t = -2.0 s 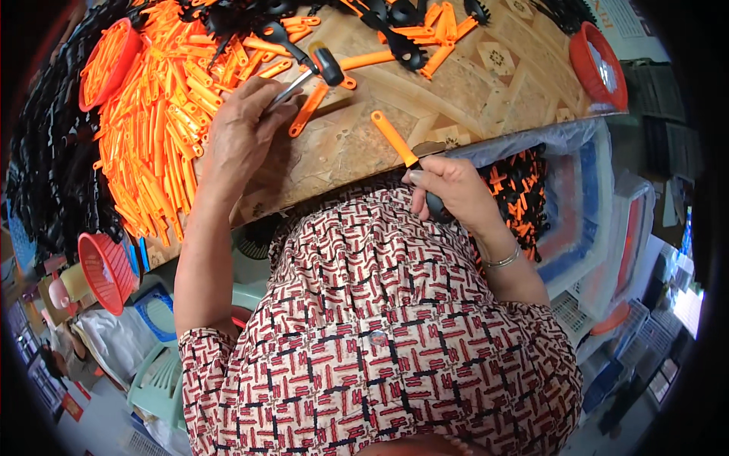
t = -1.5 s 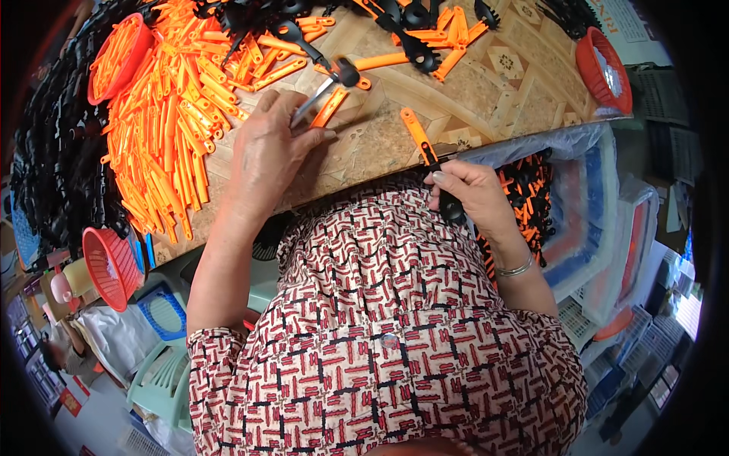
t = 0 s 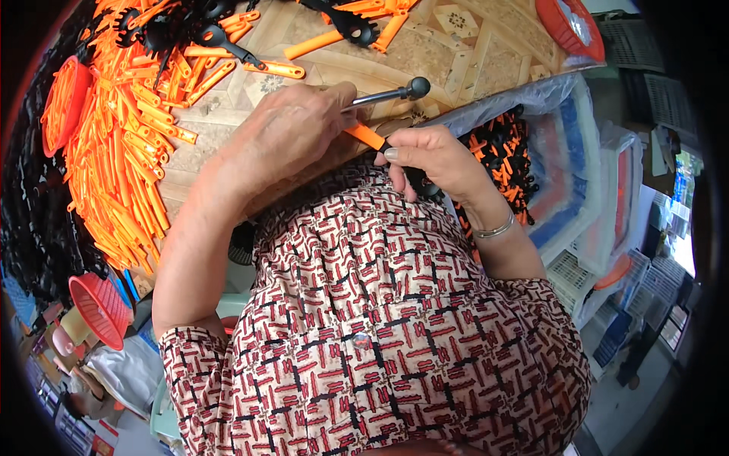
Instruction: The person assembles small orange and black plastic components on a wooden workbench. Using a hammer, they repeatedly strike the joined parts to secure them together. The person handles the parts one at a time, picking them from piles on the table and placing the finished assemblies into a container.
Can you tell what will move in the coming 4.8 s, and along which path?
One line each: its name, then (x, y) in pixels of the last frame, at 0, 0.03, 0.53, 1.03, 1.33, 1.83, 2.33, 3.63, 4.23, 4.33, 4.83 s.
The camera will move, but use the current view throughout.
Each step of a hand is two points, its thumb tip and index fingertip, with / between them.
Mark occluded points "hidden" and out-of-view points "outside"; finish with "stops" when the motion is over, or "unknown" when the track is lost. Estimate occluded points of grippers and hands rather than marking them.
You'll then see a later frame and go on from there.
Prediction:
small hammer with black and yellow head: (382, 97) (382, 97) (350, 73) (306, 95) (318, 114) (225, 89) (261, 61) (318, 57) (328, 77) (339, 131) (345, 108)
black utensil with orange handle: (390, 150) (390, 151) (382, 148) (371, 143) (370, 142) hidden hidden hidden hidden hidden hidden
orange handle half: (364, 135) (365, 135) (357, 120) (347, 113) (352, 118) hidden hidden hidden hidden hidden hidden
black pasta server with orange handle: (336, 16) (336, 16) (336, 16) (336, 16) (336, 16) (336, 16) outside (387, 148) (390, 147) (389, 147) (385, 143)
orange handle half: (277, 70) (277, 70) (277, 70) (277, 70) (277, 70) (277, 70) (277, 70) (367, 115) stops
left hand: (348, 118)/(337, 109) (348, 117)/(337, 109) (329, 97)/(323, 84) (269, 152)/(274, 102) (277, 167)/(302, 121) (222, 133)/(213, 103) (256, 99)/(259, 80) (348, 82)/(350, 90) (305, 135)/(304, 97) (301, 163)/(313, 124) (285, 162)/(312, 115)
right hand: (386, 153)/(379, 166) (386, 153)/(379, 166) (378, 140)/(382, 168) (366, 139)/(367, 163) (363, 141)/(365, 160) (508, 118)/(516, 109) outside (383, 147)/(380, 164) (384, 139)/(385, 163) (383, 138)/(383, 161) (381, 136)/(382, 158)

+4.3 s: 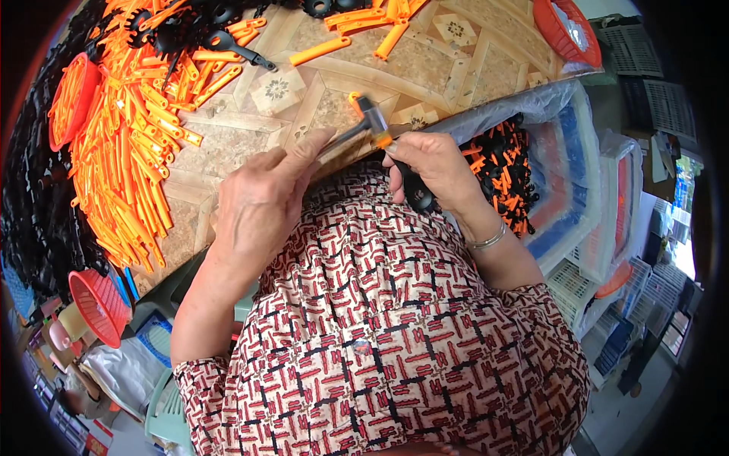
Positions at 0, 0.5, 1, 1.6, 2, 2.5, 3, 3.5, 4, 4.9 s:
small hammer with black and yellow head: (345, 137) (352, 115) (261, 98) (263, 119) (320, 34) (350, 39) (412, 51) (327, 32) (233, 47) (270, 103)
black utensil head: hidden hidden hidden hidden (434, 24) (457, 59) (486, 91) (411, 100) (382, 115) (351, 113)
orange handle half: (320, 50) (320, 50) (320, 50) (320, 50) (320, 50) (335, 54) (350, 58) (365, 63) (303, 81) (294, 118)
left hand: (306, 167)/(320, 129) (291, 165)/(320, 120) (249, 146)/(243, 112) (266, 157)/(245, 122) (302, 63)/(297, 51) (326, 69)/(319, 60) (387, 58)/(390, 45) (335, 63)/(334, 54) (295, 82)/(294, 78) (283, 130)/(286, 103)
right hand: (388, 145)/(388, 168) (386, 143)/(387, 165) (534, 134)/(543, 141) outside (427, 21)/(415, 12) (448, 63)/(451, 48) (469, 87)/(474, 81) (400, 89)/(397, 85) (367, 102)/(361, 101) (348, 112)/(338, 110)

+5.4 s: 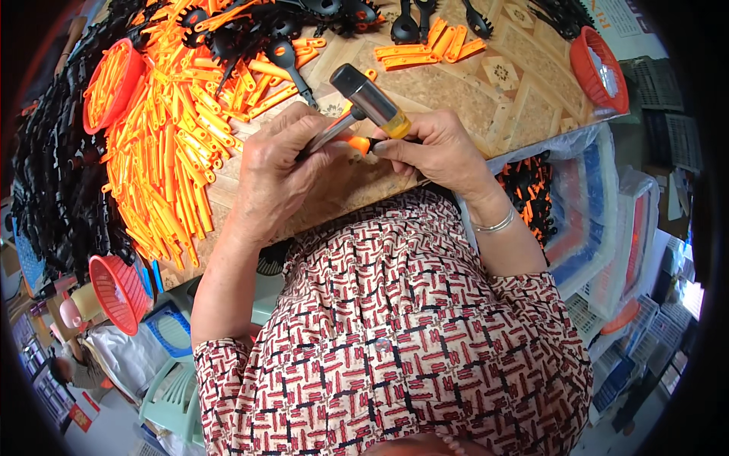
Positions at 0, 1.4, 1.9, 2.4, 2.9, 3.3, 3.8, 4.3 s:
small hammer with black and yellow head: (334, 130) (320, 78) (374, 68) (369, 104) (376, 105) (360, 107) (393, 168) (374, 143)
black utensil head: (393, 144) (430, 212) (426, 216) (427, 216) (428, 214) (434, 218) (430, 222) (449, 208)
orange handle half: (353, 142) (406, 150) (391, 153) (394, 159) (395, 159) (400, 155) (399, 150) (416, 155)
orange handle half: (368, 78) (368, 78) (367, 87) (402, 157) (399, 157) (402, 153) (401, 148) (415, 153)
left hand: (334, 149)/(342, 126) (328, 110)/(315, 100) (364, 87)/(355, 69) (390, 133)/(385, 134) (389, 133)/(383, 134) (359, 143)/(361, 110) (344, 200)/(375, 163) (350, 178)/(362, 140)
right hand: (377, 147)/(371, 147) (417, 196)/(421, 200) (408, 194)/(414, 204) (409, 190)/(402, 195) (408, 179)/(405, 196) (414, 178)/(415, 202) (411, 184)/(406, 196) (431, 179)/(430, 193)

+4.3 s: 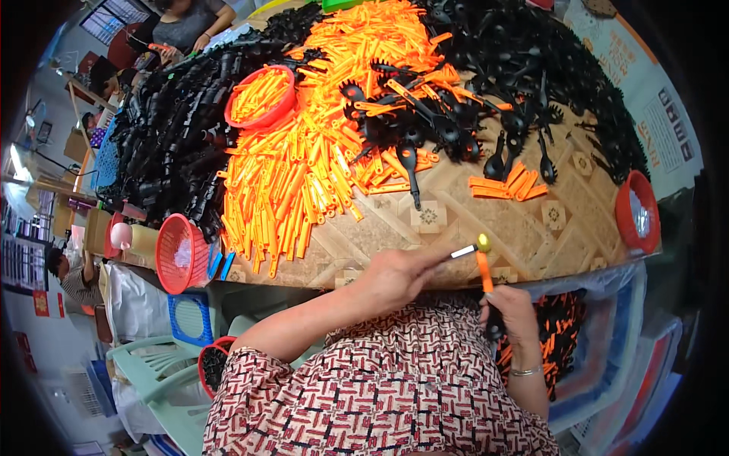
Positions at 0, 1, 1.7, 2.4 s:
small hammer with black and yellow head: (461, 252) (379, 226) (494, 174) (442, 157)
black pasta server with orange handle: (421, 108) (424, 110) (563, 207) (495, 217)
orange handle half: (490, 193) (490, 193) (490, 193) (449, 195)
left hand: (435, 271)/(454, 247) (380, 250)/(382, 227) (478, 191)/(478, 183) (450, 174)/(447, 150)
right hand: (488, 292)/(483, 304) (434, 129)/(438, 120) (561, 219)/(557, 214) (495, 230)/(483, 226)

